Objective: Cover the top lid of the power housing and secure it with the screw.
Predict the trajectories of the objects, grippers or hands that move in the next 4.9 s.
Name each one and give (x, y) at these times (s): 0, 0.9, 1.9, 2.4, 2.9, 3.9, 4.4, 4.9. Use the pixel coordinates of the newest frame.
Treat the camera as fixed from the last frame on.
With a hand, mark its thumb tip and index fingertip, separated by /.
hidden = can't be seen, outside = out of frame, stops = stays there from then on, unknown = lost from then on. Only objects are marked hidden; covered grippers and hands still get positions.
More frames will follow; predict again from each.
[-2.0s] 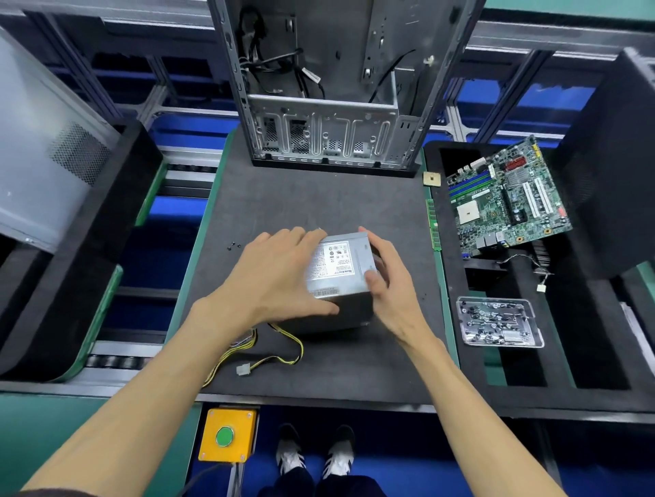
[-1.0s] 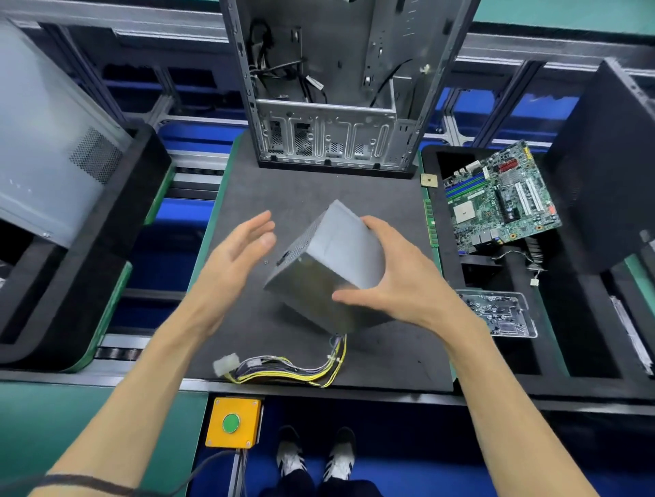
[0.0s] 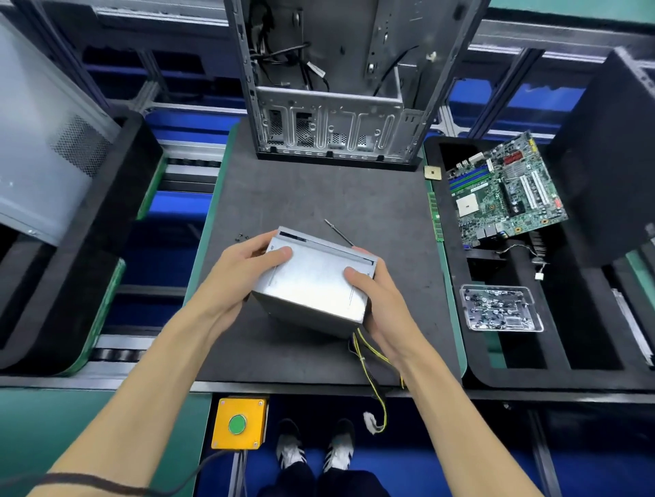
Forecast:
silver power supply unit with cables: (313, 282) (317, 284) (317, 284) (317, 283) (328, 282) (317, 273) (328, 240) (332, 279)
left hand: (289, 250)/(293, 238) (290, 239)/(295, 236) (298, 260)/(300, 237) (296, 254)/(290, 235) (351, 325)/(348, 249) (276, 288)/(251, 216) (284, 281)/(296, 263) (296, 316)/(292, 271)
right hand: (343, 272)/(346, 252) (349, 277)/(358, 250) (353, 262)/(347, 255) (352, 259)/(346, 258) (350, 259)/(346, 255) (343, 285)/(360, 245) (381, 254)/(361, 257) (369, 310)/(359, 296)

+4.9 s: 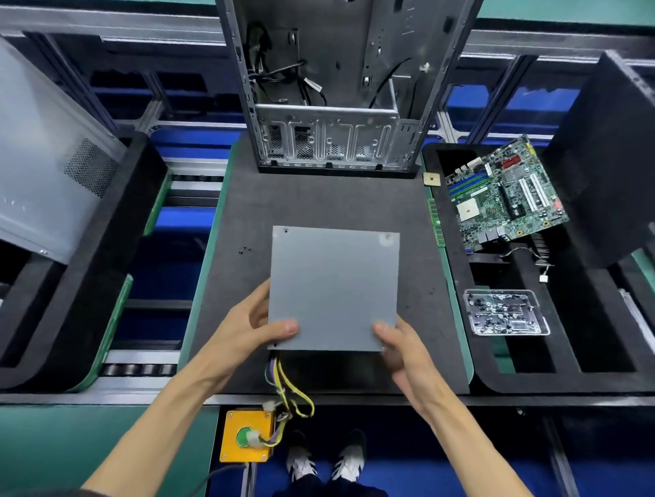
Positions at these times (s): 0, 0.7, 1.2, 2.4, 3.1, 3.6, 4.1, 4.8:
silver power supply unit with cables: (334, 289) (331, 314) (321, 301) (324, 306) stops
long thin screwdriver bit: (342, 245) (342, 245) (342, 245) (344, 240) (353, 201) (342, 236) (362, 240) (341, 236)
small screw: hidden hidden hidden hidden (303, 207) (311, 216) (303, 241) (281, 247)
left hand: (299, 327)/(295, 282) (302, 344)/(306, 346) (295, 314)/(283, 332) (244, 242)/(246, 250) (297, 210)/(303, 206) (301, 220)/(313, 218) (295, 245)/(305, 242) (274, 248)/(283, 243)
right hand: (371, 319)/(362, 305) (359, 295)/(355, 291) (346, 281)/(341, 291) (359, 255)/(359, 252) (365, 217)/(360, 217) (350, 244)/(346, 251) (364, 228)/(356, 236) (346, 229)/(344, 236)

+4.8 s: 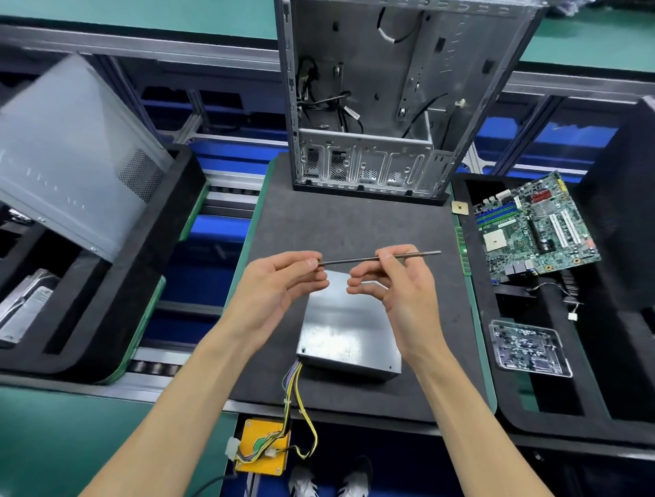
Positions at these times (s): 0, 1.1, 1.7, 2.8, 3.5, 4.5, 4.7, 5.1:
long thin screwdriver bit: (380, 258) (370, 231) (372, 228) (345, 235) (339, 248) (330, 243) (327, 241) (322, 244)
small screw: (319, 263) (311, 229) (317, 229) (322, 270) stops
left hand: (312, 264)/(321, 260) (305, 229)/(314, 229) (311, 227)/(318, 227) (326, 288)/(325, 270) (325, 288)/(325, 270) (331, 229)/(330, 212) (324, 229)/(329, 222) (322, 227)/(328, 185)
right hand: (383, 252)/(380, 258) (368, 226)/(366, 231) (370, 223)/(367, 226) (340, 236)/(337, 241) (318, 238)/(344, 251) (316, 252)/(332, 255) (322, 254)/(324, 254) (332, 253)/(321, 244)

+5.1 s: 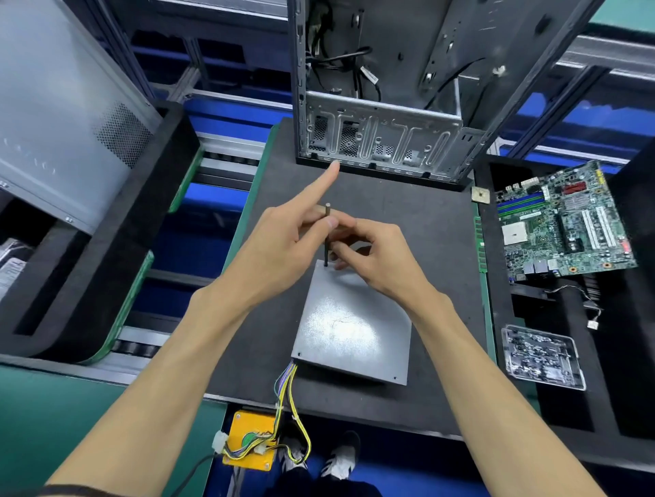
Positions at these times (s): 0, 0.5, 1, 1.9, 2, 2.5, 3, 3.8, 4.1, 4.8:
long thin screwdriver bit: (327, 235) (333, 231) (362, 211) (369, 219) (369, 220) (385, 232) (395, 252) (395, 287) (393, 288) (353, 314)
small screw: hidden hidden hidden (301, 243) (308, 237) (319, 247) (325, 268) (313, 292) (314, 298) (303, 358)
left hand: (329, 218)/(339, 167) (261, 225)/(283, 211) (263, 252)/(266, 246) (298, 244)/(303, 243) (303, 241)/(310, 240) (317, 250)/(322, 247) (316, 268)/(324, 269) (308, 295)/(319, 291) (309, 301)/(321, 296) (285, 349)/(285, 332)
right hand: (338, 245)/(326, 234) (331, 246)/(333, 248) (343, 222)/(343, 223) (355, 220)/(350, 222) (354, 224)/(349, 222) (362, 236)/(361, 236) (370, 258)/(366, 258) (367, 290)/(361, 290) (365, 294)/(359, 294) (333, 326)/(330, 332)

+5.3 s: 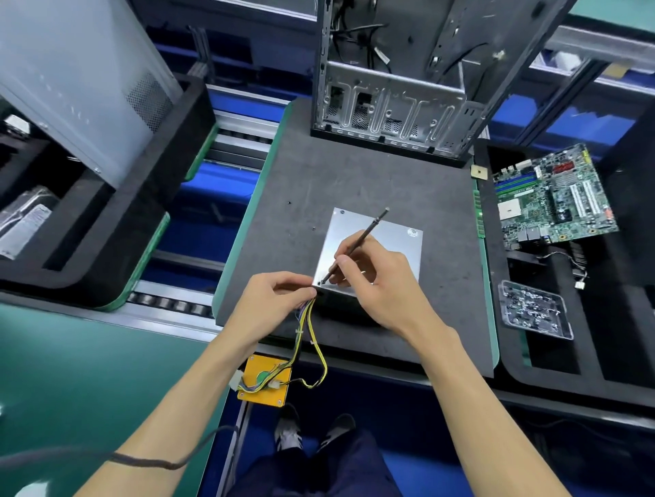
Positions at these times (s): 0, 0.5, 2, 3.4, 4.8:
long thin screwdriver bit: (355, 245) (348, 247) (348, 265) (329, 242) (377, 193)
left hand: (313, 291)/(315, 280) (315, 293)/(316, 279) (359, 263)/(360, 244) (329, 239)/(350, 223) (302, 248)/(301, 249)
right hand: (338, 256)/(335, 257) (333, 259)/(329, 260) (311, 266)/(312, 273) (313, 266)/(309, 250) (349, 197)/(352, 207)

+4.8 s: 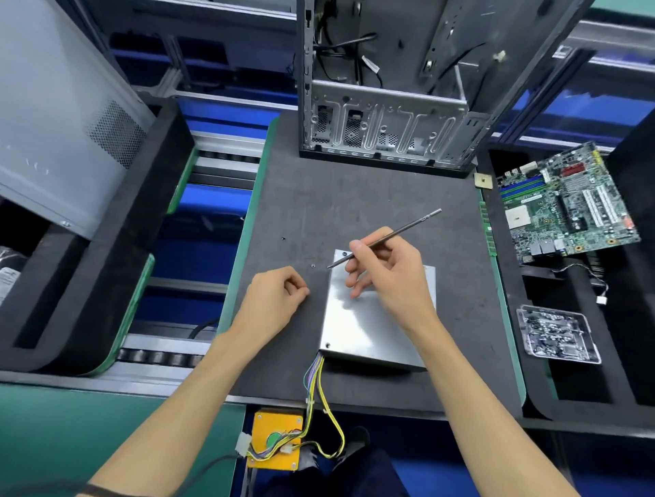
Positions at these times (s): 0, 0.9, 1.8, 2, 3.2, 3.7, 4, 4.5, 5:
long thin screwdriver bit: (385, 238) (400, 228) (423, 259) (434, 270) (357, 307) (342, 317) (335, 325) (336, 326) (330, 321)
small screw: hidden (310, 232) (335, 267) (344, 279) (329, 350) (328, 352) hidden hidden hidden
left hand: (303, 292)/(302, 294) (303, 233)/(310, 231) (331, 274)/(339, 262) (339, 285)/(349, 275) (311, 342)/(323, 332) (317, 300)/(326, 287) (336, 308)/(347, 289) (357, 332)/(362, 287) (333, 313)/(360, 301)
right hand: (353, 244)/(358, 256) (369, 231)/(370, 238) (379, 262)/(375, 262) (386, 275)/(384, 274) (338, 328)/(338, 336) (311, 319)/(353, 343) (311, 334)/(334, 334) (323, 334)/(321, 330) (318, 339)/(323, 340)

